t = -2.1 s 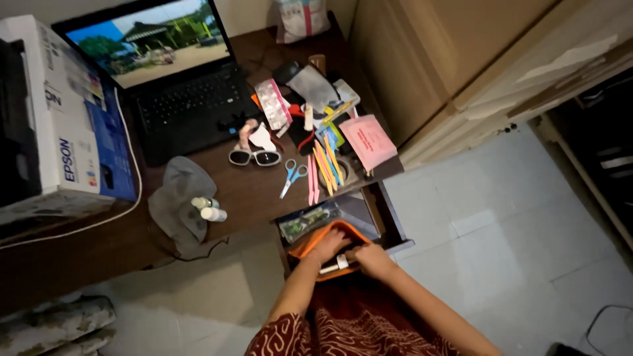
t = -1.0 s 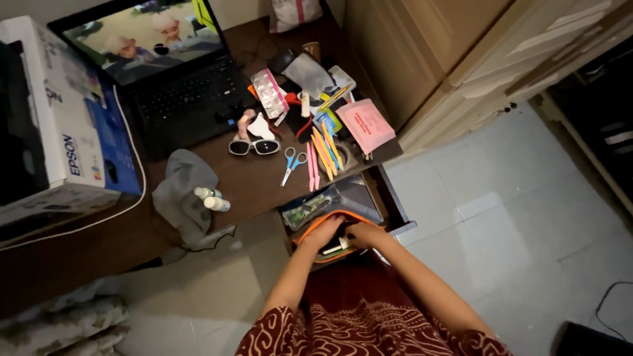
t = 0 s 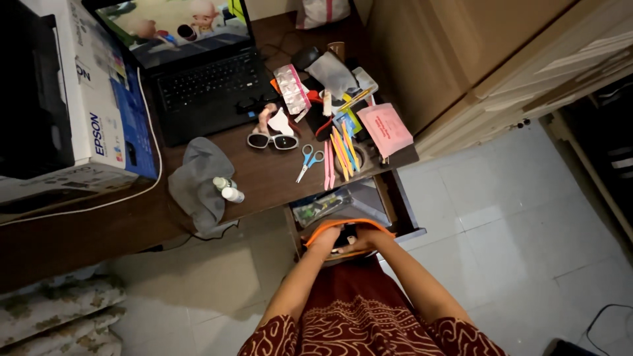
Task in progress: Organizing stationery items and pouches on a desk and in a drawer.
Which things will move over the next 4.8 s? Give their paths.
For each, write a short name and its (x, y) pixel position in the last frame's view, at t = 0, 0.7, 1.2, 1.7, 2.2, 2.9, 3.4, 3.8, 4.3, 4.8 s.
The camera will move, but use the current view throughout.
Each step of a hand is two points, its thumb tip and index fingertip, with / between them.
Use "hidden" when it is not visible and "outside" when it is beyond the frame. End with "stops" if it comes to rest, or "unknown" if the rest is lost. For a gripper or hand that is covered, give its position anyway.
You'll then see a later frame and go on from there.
orange zipper pouch: (346, 238) (343, 233) (344, 229) (342, 218) (338, 223) (336, 209) (329, 202) stops
left hand: (343, 222)/(342, 220) (334, 227)/(343, 210) (337, 241)/(332, 213) (332, 228)/(323, 219) (308, 227)/(313, 214) (300, 217)/(303, 198) (293, 209)/(296, 194) (288, 213)/(294, 196) (295, 215)/(292, 193) (299, 215)/(294, 193)
right hand: (340, 254)/(345, 228) (348, 238)/(351, 225) (360, 230)/(356, 212) (362, 218)/(356, 195) (368, 217)/(362, 206) (374, 195)/(362, 185) (365, 192)/(353, 181) (362, 188)/(351, 178) (361, 189)/(354, 183) (357, 192)/(352, 178)

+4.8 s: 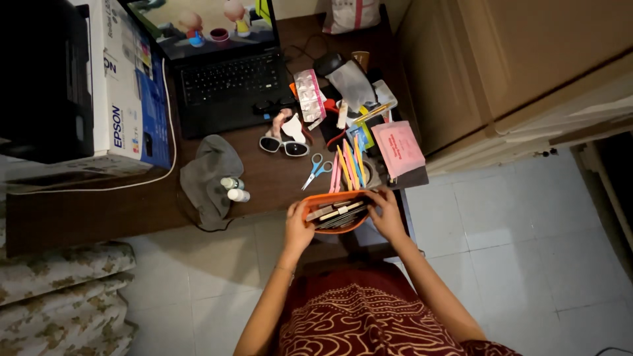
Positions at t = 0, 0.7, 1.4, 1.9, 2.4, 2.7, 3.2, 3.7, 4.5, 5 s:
bunch of colorful pens: (348, 165) (348, 165) (345, 158) (350, 153) (337, 158) (333, 162) (331, 155) (346, 158) (369, 171) (347, 187)
right hand: (369, 206)/(366, 192) (369, 207)/(369, 199) (349, 168)/(360, 156) (354, 166)/(363, 157) (339, 165)/(346, 166) (338, 168)/(343, 169) (334, 164)/(337, 162) (344, 167)/(345, 166) (364, 169)/(360, 177) (350, 195)/(347, 191)

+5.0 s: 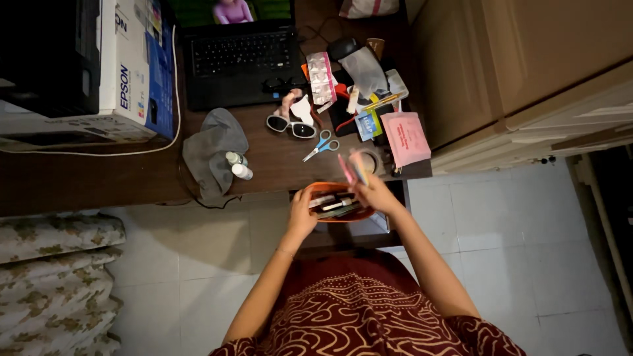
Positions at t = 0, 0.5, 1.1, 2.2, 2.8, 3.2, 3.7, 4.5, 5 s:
orange zipper pouch: (339, 202) (337, 201) (338, 203) (341, 205) (341, 208) (341, 207) (345, 208) (344, 221) (345, 223)
bunch of colorful pens: (356, 174) (332, 200) (327, 204) hidden hidden hidden (332, 203) (337, 216) (340, 217)
left hand: (310, 211)/(313, 185) (310, 209)/(312, 185) (308, 211)/(312, 186) (306, 212)/(322, 193) (308, 211)/(321, 192) (309, 209)/(317, 189) (308, 207)/(318, 187) (310, 224)/(318, 205) (313, 223)/(317, 217)
right hand: (357, 183)/(353, 179) (347, 201)/(346, 197) (344, 204)/(342, 199) (344, 206)/(337, 195) (338, 207)/(330, 197) (345, 213)/(340, 205) (375, 217)/(370, 206) (380, 222)/(370, 206) (389, 186)/(389, 183)

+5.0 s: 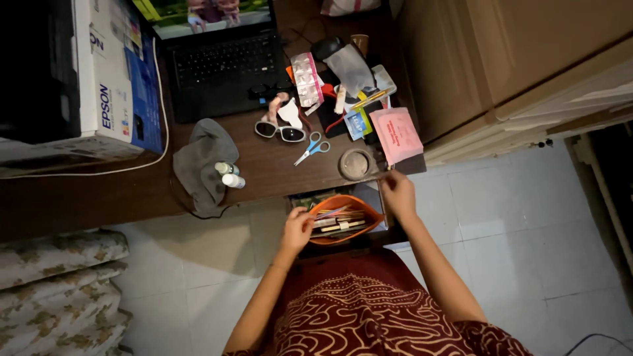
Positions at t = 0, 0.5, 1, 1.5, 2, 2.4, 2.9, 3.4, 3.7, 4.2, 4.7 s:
pink rabbit-print pouch: (397, 134) (395, 132) (403, 127) (403, 130) (328, 172) (303, 174) (294, 177) (289, 174) (286, 175) stops
left hand: (309, 222)/(313, 215) (305, 214)/(306, 206) (312, 202)/(314, 195) (320, 195)/(323, 190) (317, 176)/(315, 165) (292, 183)/(290, 178) (283, 188)/(281, 189) (283, 195)/(257, 191) (310, 191)/(309, 177) (314, 194)/(319, 172) (310, 190)/(318, 170)
right hand: (383, 180)/(383, 176) (383, 163)/(399, 139) (407, 143)/(406, 131) (426, 152)/(429, 137) (354, 166)/(349, 166) (344, 176)/(342, 168) (355, 184)/(351, 177) (359, 181)/(356, 176) (367, 184)/(366, 168) (365, 186)/(366, 172) (385, 166)/(396, 159)

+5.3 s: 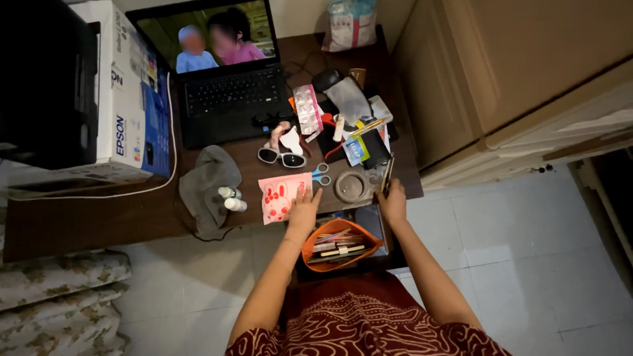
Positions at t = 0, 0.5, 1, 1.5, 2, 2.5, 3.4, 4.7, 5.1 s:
slim white tube: (339, 130) (339, 130) (339, 130) (337, 132) (336, 145) (335, 152) (334, 154) (320, 144) (320, 144)
left hand: (313, 207)/(319, 187) (317, 209)/(324, 183) (316, 209)/(318, 178) (313, 201)/(319, 177) (313, 200)/(319, 175) (313, 201)/(318, 175) (317, 211)/(315, 175) (299, 177)/(297, 179) (276, 154)/(270, 147)
right hand: (378, 190)/(389, 179) (374, 176)/(383, 162) (337, 160)/(333, 139) (336, 161)/(336, 152) (340, 181)/(336, 175) (341, 190)/(333, 180) (341, 199)/(335, 178) (355, 182)/(363, 157) (315, 175)/(316, 150)

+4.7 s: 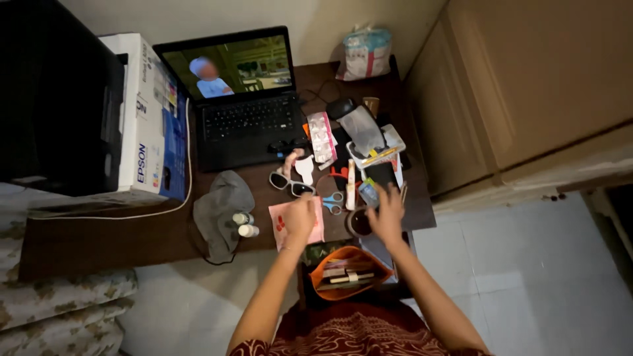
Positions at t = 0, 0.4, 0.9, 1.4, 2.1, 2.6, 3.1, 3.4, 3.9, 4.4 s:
white-framed sunglasses: (292, 185) (292, 185) (300, 187) (293, 179) (290, 168) (305, 174) (286, 180) (299, 208) (316, 212) (303, 212)
small pink glasses: (291, 160) (291, 160) (296, 160) (297, 169) (313, 176) (330, 178) (351, 175) (341, 202) (338, 209) (357, 202)
black-framed glasses: (286, 145) (286, 145) (286, 145) (293, 155) (306, 154) (326, 157) (328, 160) (327, 174) (327, 174) (313, 175)
left hand: (315, 200)/(312, 202) (294, 177)/(289, 170) (294, 168)/(293, 161) (294, 174)/(301, 166) (310, 185)/(316, 176) (317, 184)/(303, 155) (292, 178)/(263, 165) (301, 202)/(277, 197) (309, 203)/(298, 185) (324, 203)/(324, 199)
right hand: (370, 208)/(379, 183) (331, 200)/(334, 175) (329, 197)/(330, 175) (336, 195)/(336, 180) (321, 187)/(316, 170) (339, 180)/(337, 177) (361, 179)/(356, 173) (353, 200)/(350, 196) (354, 208)/(351, 201) (362, 205)/(357, 203)

